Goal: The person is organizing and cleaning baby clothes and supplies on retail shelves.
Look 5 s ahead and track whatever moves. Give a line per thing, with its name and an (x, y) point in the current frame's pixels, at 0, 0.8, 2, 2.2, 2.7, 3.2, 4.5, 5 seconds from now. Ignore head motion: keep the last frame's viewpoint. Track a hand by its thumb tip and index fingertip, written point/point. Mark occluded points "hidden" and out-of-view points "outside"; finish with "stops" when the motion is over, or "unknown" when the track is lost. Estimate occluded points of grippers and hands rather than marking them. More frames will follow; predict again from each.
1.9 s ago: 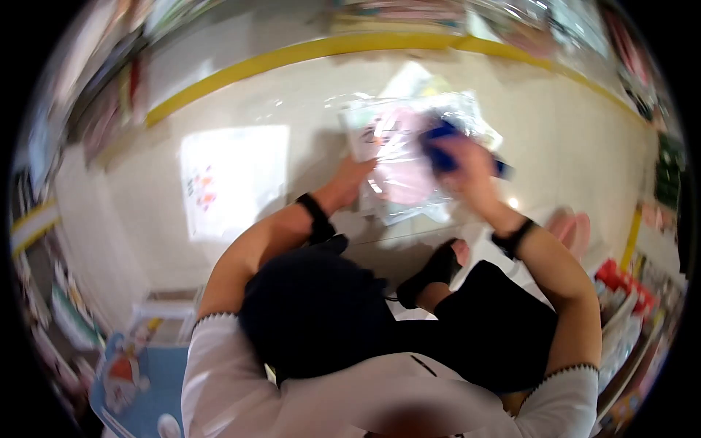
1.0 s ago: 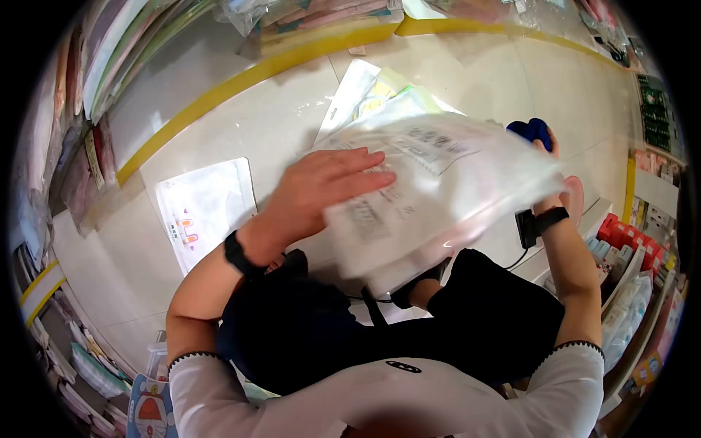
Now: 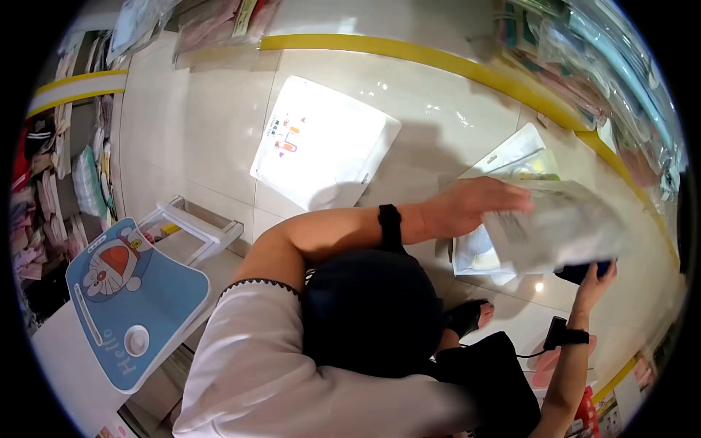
dark blue cleaning cloth: (578, 270) (537, 223) (552, 211) (491, 183) (505, 232) (582, 303) (595, 260) (566, 241)
bagged pink cartoon garment with white back: (553, 224) (487, 147) stops
white and green Cotton Tao package: (325, 146) (332, 144) (505, 207) (496, 217) (505, 212) (590, 238) (520, 196) (520, 190)
left hand: (499, 217)/(522, 205) (297, 129)/(272, 121) (472, 197)/(475, 193) (465, 200)/(467, 199) (464, 200)/(465, 198) (528, 222)/(547, 222) (462, 177)/(446, 167) (484, 174)/(480, 167)
right hand: (596, 261)/(611, 246) (537, 250)/(536, 219) (546, 240)/(555, 216) (499, 202)/(493, 191) (492, 261)/(482, 242) (586, 309)/(601, 298) (597, 267)/(614, 261) (560, 262)/(572, 244)

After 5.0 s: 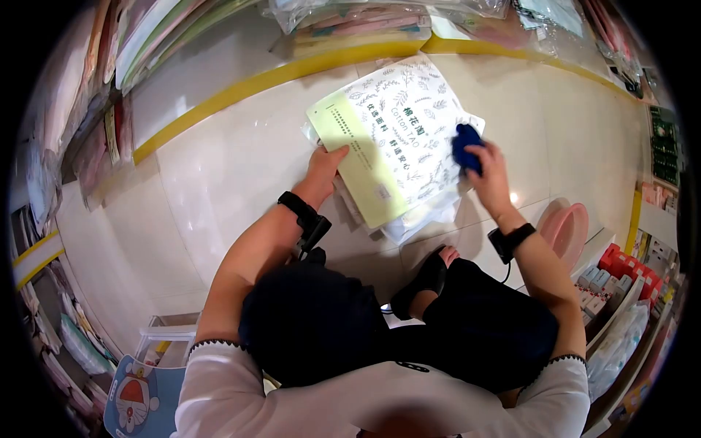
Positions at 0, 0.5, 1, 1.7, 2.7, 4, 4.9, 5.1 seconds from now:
dark blue cleaning cloth: (468, 148) (445, 129) (513, 124) (435, 146) (507, 169) (499, 182) (485, 180) (488, 178)
bagged pink cartoon garment with white back: (342, 123) (342, 123) (342, 123) (342, 123) hidden (291, 132) (183, 131) (193, 133)
white and green Cotton Tao package: (392, 137) (418, 165) (414, 162) (422, 166) (393, 143) hidden (222, 143) (228, 121)
left hand: (350, 147)/(347, 143) (378, 179)/(378, 168) (378, 177)/(378, 170) (377, 177)/(378, 170) (335, 153)/(317, 144) (232, 155)/(233, 121) (150, 159)/(154, 139) (154, 169)/(158, 152)
right hand: (476, 170)/(475, 147) (446, 163)/(435, 146) (505, 137)/(505, 112) (433, 179)/(416, 171) (516, 177)/(523, 152) (514, 184)/(509, 165) (500, 178)/(493, 159) (506, 176)/(499, 157)

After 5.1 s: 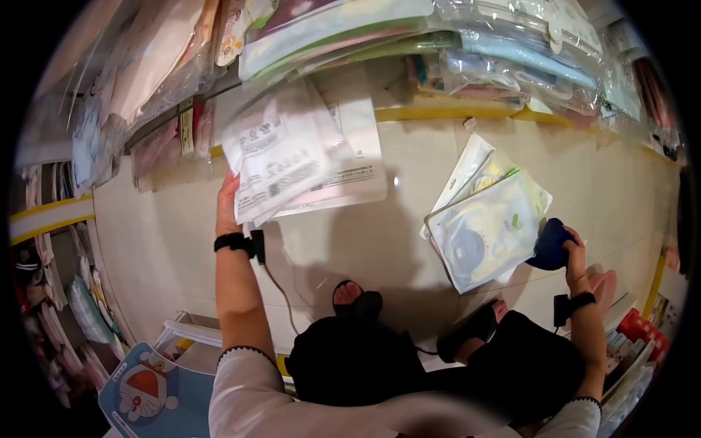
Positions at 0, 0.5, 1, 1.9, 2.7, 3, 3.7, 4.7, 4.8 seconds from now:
dark blue cleaning cloth: (550, 245) (551, 244) (552, 253) (551, 253) (552, 253) (550, 251) (551, 253) (525, 302) (519, 294)
bagged pink cartoon garment with white back: (287, 148) (291, 115) (327, 95) (322, 100) (233, 121) (275, 96) (351, 91) (366, 83) (366, 83)
white and green Cotton Tao package: (353, 153) (361, 108) (387, 98) (354, 93) (354, 93) (354, 93) hidden hidden hidden
left hand: (239, 174)/(243, 156) (246, 125)/(238, 109) (267, 85)/(259, 75) (276, 77)/(267, 66) (191, 118)/(185, 114) (247, 70)/(247, 58) (360, 116)/(360, 77) (484, 211)/(481, 178) (490, 229)/(493, 189)
right hand: (564, 246)/(561, 228) (565, 245)/(562, 227) (565, 256)/(564, 238) (566, 256)/(564, 238) (565, 254)/(564, 237) (564, 254)/(562, 236) (566, 256)/(565, 238) (537, 295)/(525, 270) (531, 290)/(519, 264)

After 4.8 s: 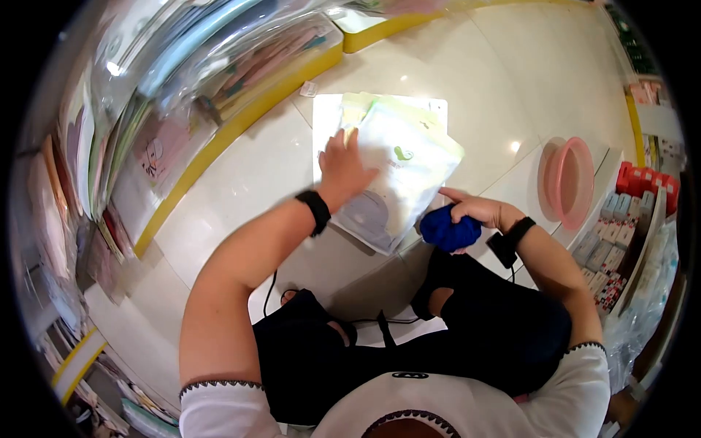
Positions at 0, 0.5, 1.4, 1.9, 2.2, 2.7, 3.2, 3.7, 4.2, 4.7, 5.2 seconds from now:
dark blue cleaning cloth: (449, 228) (428, 237) (443, 214) (462, 211) (452, 225) (414, 209) (411, 215) (411, 207) (425, 208) stops
bunch of pastel and pink baby clothes packets: (394, 175) (384, 152) (371, 169) (430, 184) (389, 187) (168, 225) (174, 173) (172, 160) (179, 156) (180, 146) (183, 134)
left hand: (374, 180)/(357, 138) (393, 200)/(375, 161) (349, 154)/(321, 144) (421, 205)/(398, 160) (363, 211)/(360, 175) (154, 252)/(159, 236) (123, 184)/(128, 174) (134, 151)/(125, 141) (129, 169)/(124, 158) (110, 159)/(111, 154) (180, 171)/(161, 143)
right hand: (456, 219)/(437, 193) (442, 233)/(409, 189) (449, 203)/(428, 181) (465, 198)/(444, 185) (463, 214)/(433, 195) (432, 198)/(391, 172) (427, 202)/(393, 183) (427, 196)/(397, 180) (439, 196)/(410, 181) (443, 203)/(414, 187) (437, 200)/(410, 185)

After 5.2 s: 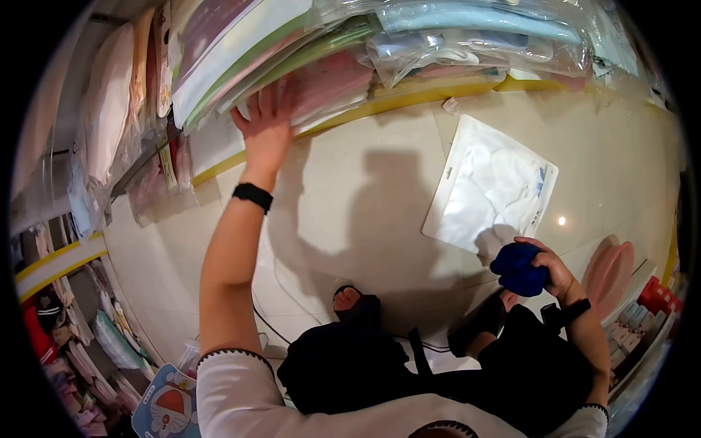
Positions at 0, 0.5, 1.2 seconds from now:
dark blue cleaning cloth: (520, 268) (531, 272) (537, 263)
white garment package with blue logo: (492, 189) (492, 189) (504, 202)
left hand: (297, 123)/(294, 84) (404, 164)/(406, 123) (485, 191)/(472, 188)
right hand: (537, 263)/(517, 239) (547, 270)/(528, 249) (544, 255)/(530, 248)

